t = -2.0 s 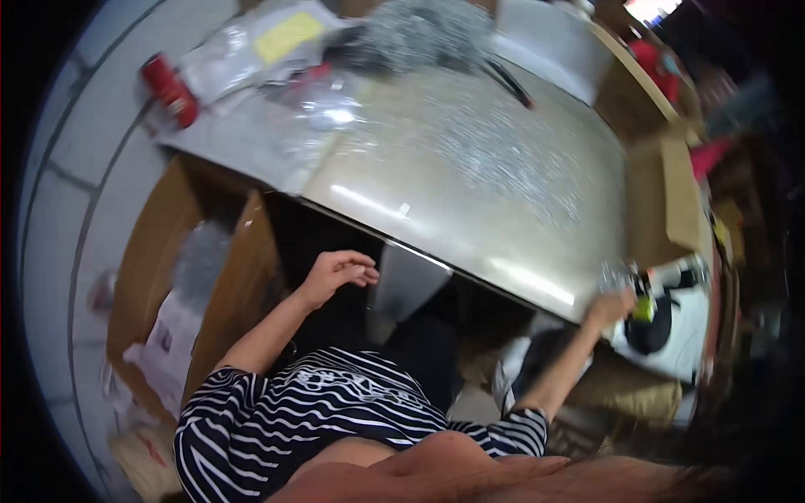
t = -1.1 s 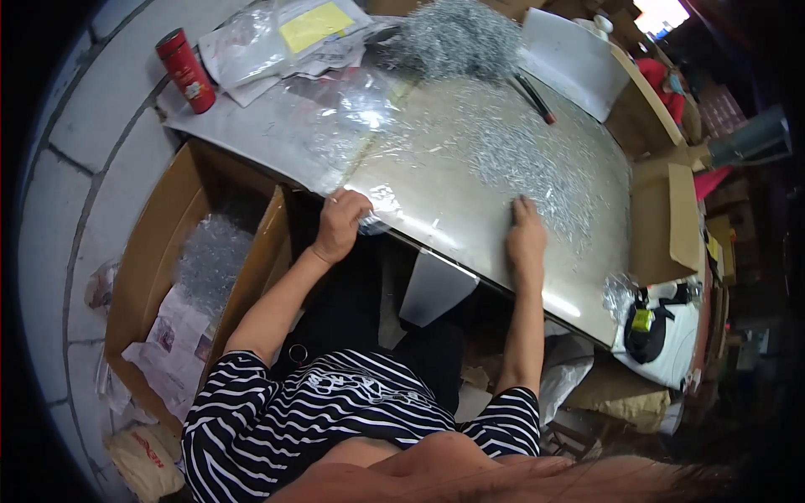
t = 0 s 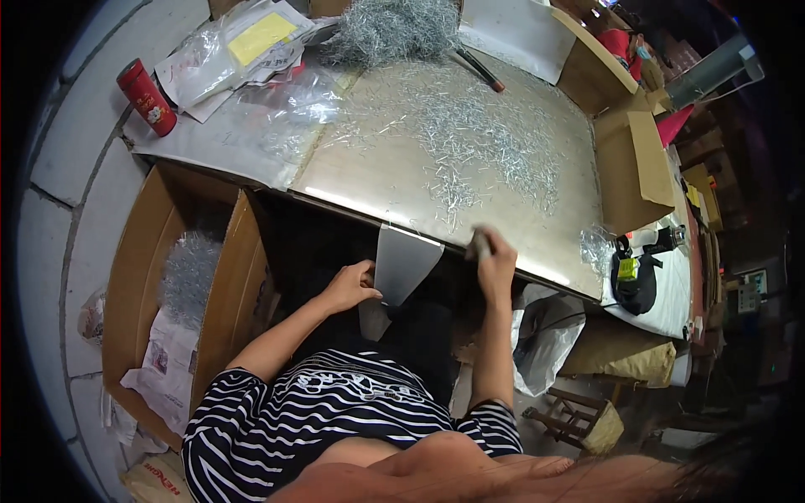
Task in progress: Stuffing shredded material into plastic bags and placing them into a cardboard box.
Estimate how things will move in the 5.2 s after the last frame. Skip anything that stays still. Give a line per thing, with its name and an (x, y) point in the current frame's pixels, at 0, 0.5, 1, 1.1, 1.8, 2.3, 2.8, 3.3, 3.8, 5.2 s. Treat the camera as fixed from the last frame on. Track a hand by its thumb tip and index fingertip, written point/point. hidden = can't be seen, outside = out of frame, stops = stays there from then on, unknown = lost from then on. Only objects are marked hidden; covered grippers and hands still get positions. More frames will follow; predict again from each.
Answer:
small clear plastic bag: (385, 294) (388, 294) (379, 301) (383, 304) (377, 327) (398, 300) (410, 286) (425, 270) (587, 266) (588, 254)
left hand: (378, 295)/(375, 279) (382, 281)/(382, 278) (353, 260)/(378, 291) (361, 266)/(389, 294) (382, 307)/(390, 316) (391, 301)/(403, 286) (403, 292)/(408, 280) (410, 270)/(416, 264) (406, 266)/(414, 271) (328, 201)/(329, 193)
right hand: (469, 241)/(463, 230) (477, 202)/(468, 177) (434, 266)/(428, 239) (438, 280)/(430, 260) (410, 298)/(404, 285) (406, 311)/(409, 293) (418, 268)/(420, 260) (429, 261)/(429, 248) (581, 264)/(584, 262) (459, 202)/(474, 181)

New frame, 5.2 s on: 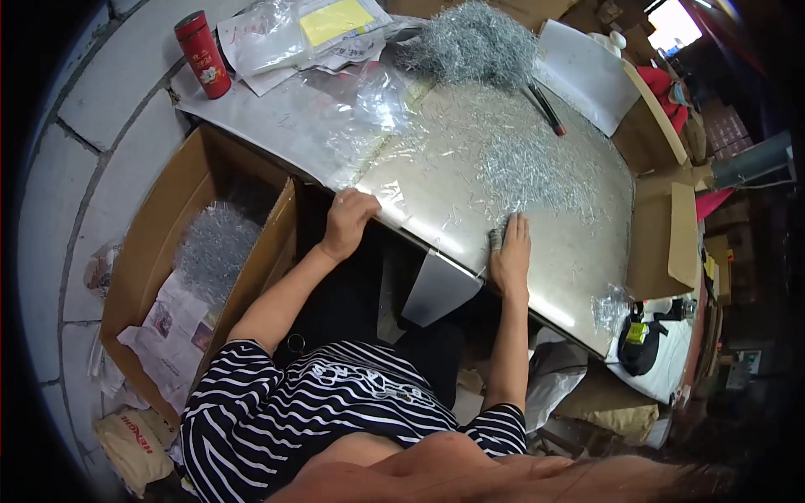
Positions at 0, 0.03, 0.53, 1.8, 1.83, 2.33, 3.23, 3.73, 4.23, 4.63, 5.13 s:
small clear plastic bag: (385, 201) (388, 203) (410, 323) (413, 327) (415, 325) (407, 323) (412, 326) (409, 328) (412, 344) (581, 317) (611, 307)
left hand: (377, 211)/(379, 203) (376, 203)/(377, 203) (412, 297)/(415, 291) (403, 293)/(425, 309) (404, 299)/(425, 311) (394, 328)/(405, 319) (397, 290)/(422, 309) (394, 334)/(408, 317) (415, 323)/(423, 328) (416, 292)/(430, 296) (417, 304)/(423, 304)
right hand: (501, 236)/(519, 218) (497, 241)/(512, 221) (420, 315)/(424, 299) (463, 292)/(467, 269) (461, 286)/(467, 262) (454, 278)/(453, 247) (452, 314)/(451, 295) (433, 321)/(430, 306) (427, 337)/(426, 324) (588, 316)/(587, 313) (597, 305)/(609, 293)

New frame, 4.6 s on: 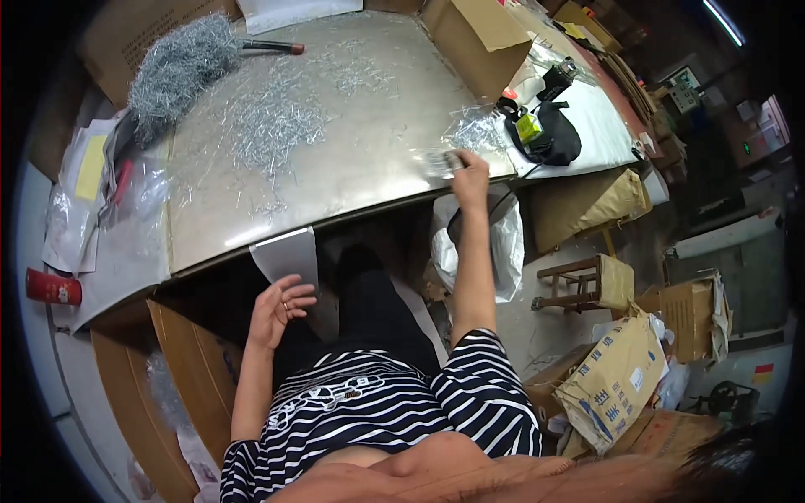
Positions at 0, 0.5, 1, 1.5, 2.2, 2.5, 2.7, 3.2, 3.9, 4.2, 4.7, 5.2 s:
small clear plastic bag: (438, 165) (473, 130) (464, 135) stops
small clear plastic bag: hidden hidden (150, 207) (191, 253) (258, 272) (303, 337) (313, 333) (292, 302) (299, 327) (311, 343) (302, 302) (310, 305)
left hand: (276, 287)/(297, 276) (290, 293)/(300, 288) (182, 210)/(162, 207) (214, 267)/(200, 248) (269, 271)/(268, 262) (302, 321)/(299, 321) (313, 327)/(304, 325) (288, 288)/(283, 281) (293, 311)/(291, 310) (309, 334)/(300, 329) (295, 287)/(291, 277) (271, 285)/(312, 285)
right hand: (449, 157)/(448, 155) (463, 139)/(465, 121) (284, 149)/(276, 130) (338, 51)/(338, 49) (276, 257)/(267, 233) (315, 320)/(312, 321) (336, 318)/(331, 316) (265, 200)/(257, 176) (310, 309)/(293, 292) (332, 323)/(327, 319) (275, 191)/(269, 166) (313, 265)/(298, 250)

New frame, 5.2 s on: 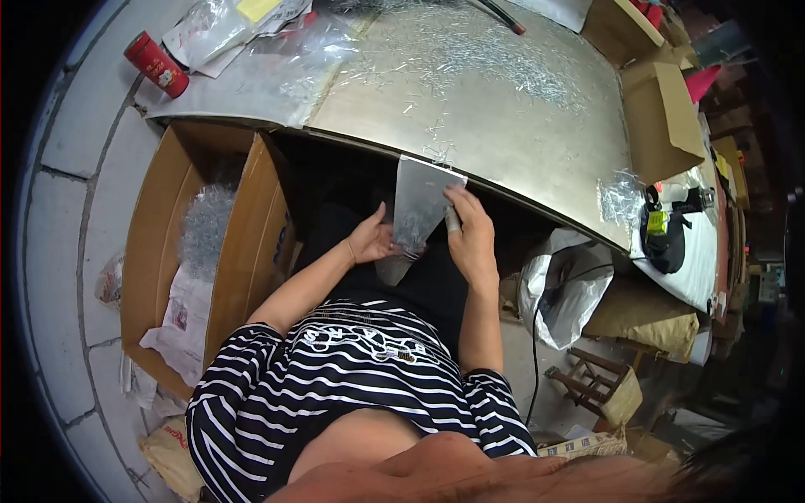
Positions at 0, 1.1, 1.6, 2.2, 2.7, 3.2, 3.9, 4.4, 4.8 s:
small clear plastic bag: (407, 243) (406, 260) (618, 194) stops
small clear plastic bag: hidden hidden hidden (332, 65) (347, 134) (399, 233) (408, 233) (410, 230) (401, 238)
left hand: (383, 202)/(417, 227) (411, 236)/(422, 242) (402, 225)/(415, 230) (360, 87)/(338, 66) (355, 133)/(358, 136) (399, 209)/(404, 210) (405, 229)/(403, 212) (406, 220)/(407, 214) (369, 202)/(392, 232)
right hand: (453, 213)/(449, 192) (426, 253)/(422, 244) (613, 206)/(614, 198) (426, 85)/(424, 67) (465, 119)/(466, 100) (415, 216)/(420, 211) (508, 148)/(509, 141) (499, 122)/(502, 110) (440, 148)/(446, 135)

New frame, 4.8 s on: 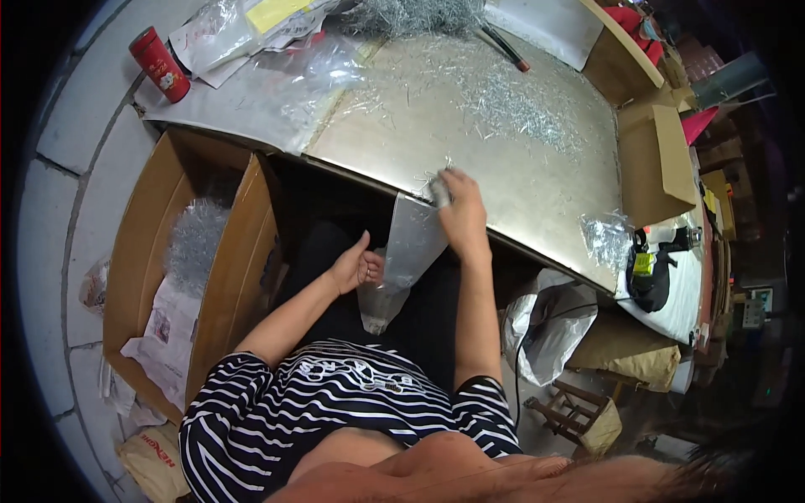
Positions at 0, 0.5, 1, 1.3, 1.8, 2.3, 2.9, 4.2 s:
small clear plastic bag: (390, 272) (397, 279) (392, 285) (383, 300) (489, 263) (599, 235) stops
small clear plastic bag: hidden hidden hidden hidden hidden hidden (345, 109) (393, 289)
left hand: (361, 233)/(381, 265) (380, 239)/(410, 266) (393, 295)/(400, 281) (394, 288)/(394, 290) (375, 236)/(398, 238) (341, 161)/(345, 152) (368, 163)/(355, 126) (384, 283)/(376, 273)
right hand: (436, 186)/(443, 173) (445, 262)/(436, 237) (416, 291)/(404, 272) (423, 277)/(418, 262) (503, 254)/(501, 253) (581, 216)/(588, 202) (415, 121)/(414, 102) (411, 285)/(412, 281)

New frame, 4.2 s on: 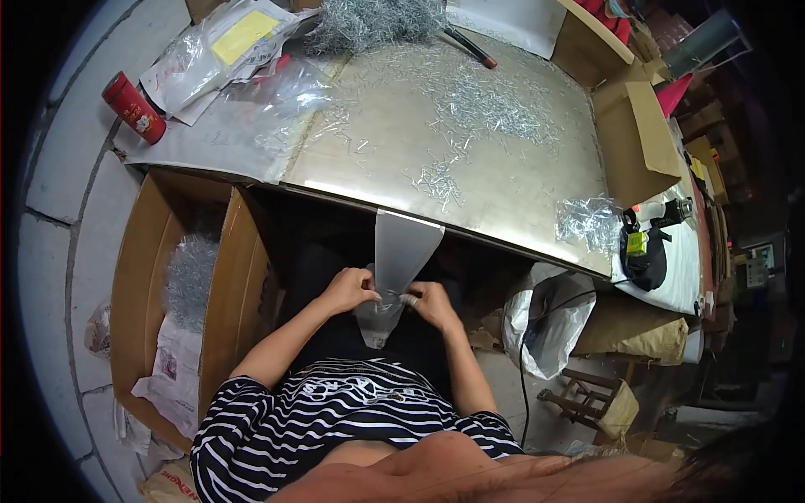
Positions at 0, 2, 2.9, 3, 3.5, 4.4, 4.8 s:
small clear plastic bag: (387, 303) (378, 316) (583, 220) stops
small clear plastic bag: hidden hidden hidden (303, 102) (343, 178) (374, 318) (388, 276)
left hand: (378, 299)/(368, 289) (387, 299)/(394, 300) (315, 173)/(317, 160) (318, 139)/(306, 116) (330, 196)/(331, 181) (376, 297)/(370, 294) (387, 265)/(380, 253)
right hand: (405, 297)/(405, 292) (402, 294)/(398, 278) (560, 200)/(561, 185) (493, 141)/(489, 126) (468, 157)/(455, 134) (395, 311)/(395, 307) (464, 178)/(467, 154)

